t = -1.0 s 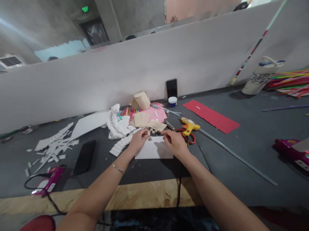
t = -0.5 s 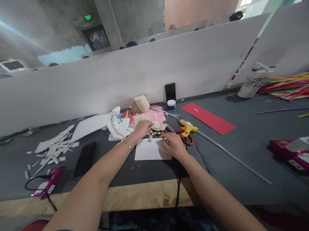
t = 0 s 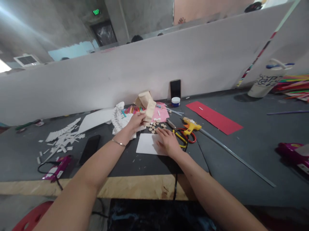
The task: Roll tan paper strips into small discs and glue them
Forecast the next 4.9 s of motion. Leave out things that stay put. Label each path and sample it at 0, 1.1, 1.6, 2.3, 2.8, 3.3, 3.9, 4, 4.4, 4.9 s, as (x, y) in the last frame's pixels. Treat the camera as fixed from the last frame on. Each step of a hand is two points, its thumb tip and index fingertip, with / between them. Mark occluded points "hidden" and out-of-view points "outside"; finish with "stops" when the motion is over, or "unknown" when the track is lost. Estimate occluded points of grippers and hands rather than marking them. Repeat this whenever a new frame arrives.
tan paper strip: (150, 112) (152, 143) (153, 145) stops
left hand: (149, 115)/(147, 117) (144, 144)/(147, 144) (145, 147)/(146, 148) (146, 147)/(146, 149) (146, 146)/(143, 149) (146, 145)/(142, 149) (146, 144)/(141, 148) (146, 144)/(141, 148) (145, 144)/(142, 145) (146, 148)/(150, 148)
right hand: (157, 142)/(155, 132) (165, 142)/(159, 141) (163, 147)/(162, 147) (161, 148)/(161, 149) (163, 147)/(167, 149) (163, 146)/(167, 149) (163, 147)/(168, 150) (163, 147)/(169, 149) (164, 146)/(166, 143) (163, 148)/(159, 148)

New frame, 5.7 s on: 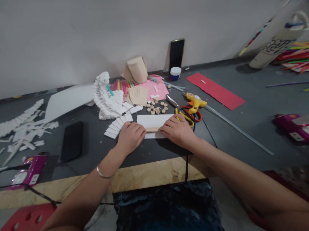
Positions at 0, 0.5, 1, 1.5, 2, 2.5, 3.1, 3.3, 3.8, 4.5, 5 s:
tan paper strip: (152, 130) (153, 130) (154, 131) (155, 131) (154, 131) (155, 131) (156, 131) (156, 131) (160, 131) (158, 132) (154, 132)
left hand: (146, 132)/(146, 132) (146, 132)/(147, 132) (144, 131)/(144, 133) (143, 131)/(142, 134) (143, 132)/(140, 135) (142, 132)/(140, 135) (143, 130)/(148, 130) (143, 132)/(150, 132) (154, 140)/(158, 132) (156, 143)/(159, 132) (144, 138)/(145, 134)
right hand: (162, 129)/(161, 130) (163, 129)/(163, 130) (166, 129)/(167, 129) (166, 129)/(168, 129) (167, 129)/(169, 130) (166, 129)/(171, 130) (168, 127)/(168, 127) (168, 128)/(167, 129) (170, 130)/(167, 131) (162, 150)/(160, 131) (168, 139)/(163, 131)

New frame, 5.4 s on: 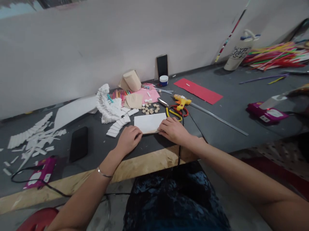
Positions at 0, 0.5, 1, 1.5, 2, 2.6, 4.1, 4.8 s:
left hand: (142, 134)/(141, 135) (154, 129)/(153, 127) (144, 127)/(144, 130) (142, 128)/(143, 130) (143, 127)/(145, 127) (141, 128)/(147, 128) (140, 130)/(144, 130) (139, 130)/(143, 130)
right hand: (160, 132)/(161, 130) (159, 128)/(160, 129) (159, 126)/(160, 128) (159, 125)/(159, 127) (159, 125)/(158, 126) (158, 123)/(158, 126) (161, 126)/(154, 127) (160, 126)/(151, 128)

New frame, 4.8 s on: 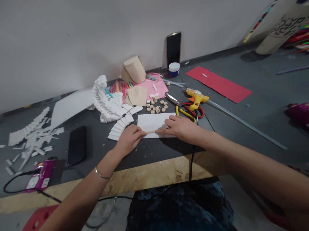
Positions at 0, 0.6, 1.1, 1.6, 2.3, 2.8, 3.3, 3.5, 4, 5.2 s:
tan paper strip: (151, 132) (152, 132) (156, 132) (155, 130) (157, 130) (158, 130) (161, 129) (160, 129) (162, 124) (152, 115)
left hand: (142, 135)/(147, 134) (147, 139)/(152, 133) (154, 138)/(158, 130) (168, 144)/(163, 127) (169, 144)/(167, 129) (169, 143)/(168, 129) (155, 130)/(157, 129) (155, 130)/(156, 130) (157, 127)/(157, 126) (146, 121)/(148, 126)
right hand: (168, 130)/(157, 131) (167, 131)/(158, 131) (166, 132)/(160, 131) (169, 126)/(167, 127) (174, 125)/(172, 127) (171, 125)/(171, 126) (171, 125)/(172, 126) (171, 125)/(172, 125) (173, 122)/(167, 121) (227, 71)/(228, 66)

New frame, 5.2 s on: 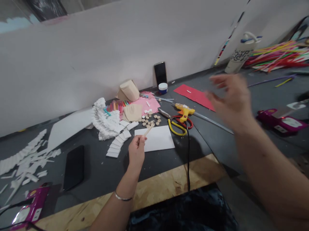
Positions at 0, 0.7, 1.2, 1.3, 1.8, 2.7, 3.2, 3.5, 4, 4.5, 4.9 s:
tan paper strip: (148, 130) (151, 130) (157, 124) (157, 125) (156, 126) (156, 125) (157, 125) (156, 126) (153, 132) (144, 136) (145, 136)
left hand: (143, 136)/(146, 140) (146, 136)/(150, 138) (144, 134)/(148, 136) (147, 135)/(152, 137) (151, 137)/(152, 137) (149, 138)/(152, 136) (152, 137)/(149, 138) (154, 140)/(152, 141) (153, 141)/(150, 143) (143, 135)/(141, 138) (145, 135)/(142, 140)
right hand: (201, 93)/(202, 89) (148, 130)/(146, 134) (157, 119)/(153, 122) (155, 121)/(152, 124) (155, 123)/(151, 126) (154, 121)/(152, 124) (155, 121)/(152, 124) (155, 121)/(152, 125) (151, 132)/(152, 122) (146, 142)/(147, 144) (148, 141)/(149, 144)

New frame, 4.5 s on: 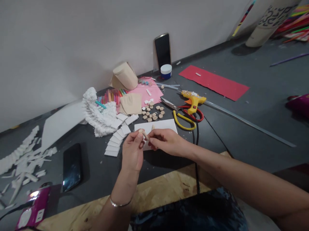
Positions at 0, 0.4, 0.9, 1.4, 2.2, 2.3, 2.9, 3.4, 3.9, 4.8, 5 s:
tan paper strip: (145, 135) (146, 135) (145, 135) (146, 135) (149, 134) (149, 134) (148, 133) (150, 134) stops
left hand: (144, 134)/(141, 137) (146, 134)/(143, 139) (144, 133)/(141, 128) (144, 133)/(140, 130) (149, 134)/(148, 132) (148, 134)/(149, 132) (147, 135)/(148, 134) (149, 134)/(150, 136) (149, 135)/(150, 134) (150, 135)/(151, 135) (151, 135)/(152, 132)
right hand: (148, 141)/(149, 144) (150, 141)/(151, 143) (149, 141)/(146, 142) (150, 139)/(145, 139) (150, 135)/(150, 139) (151, 134)/(151, 138) (151, 135)/(151, 136) (152, 135)/(153, 138) (152, 134)/(152, 136) (153, 136)/(155, 139) (154, 135)/(155, 138)

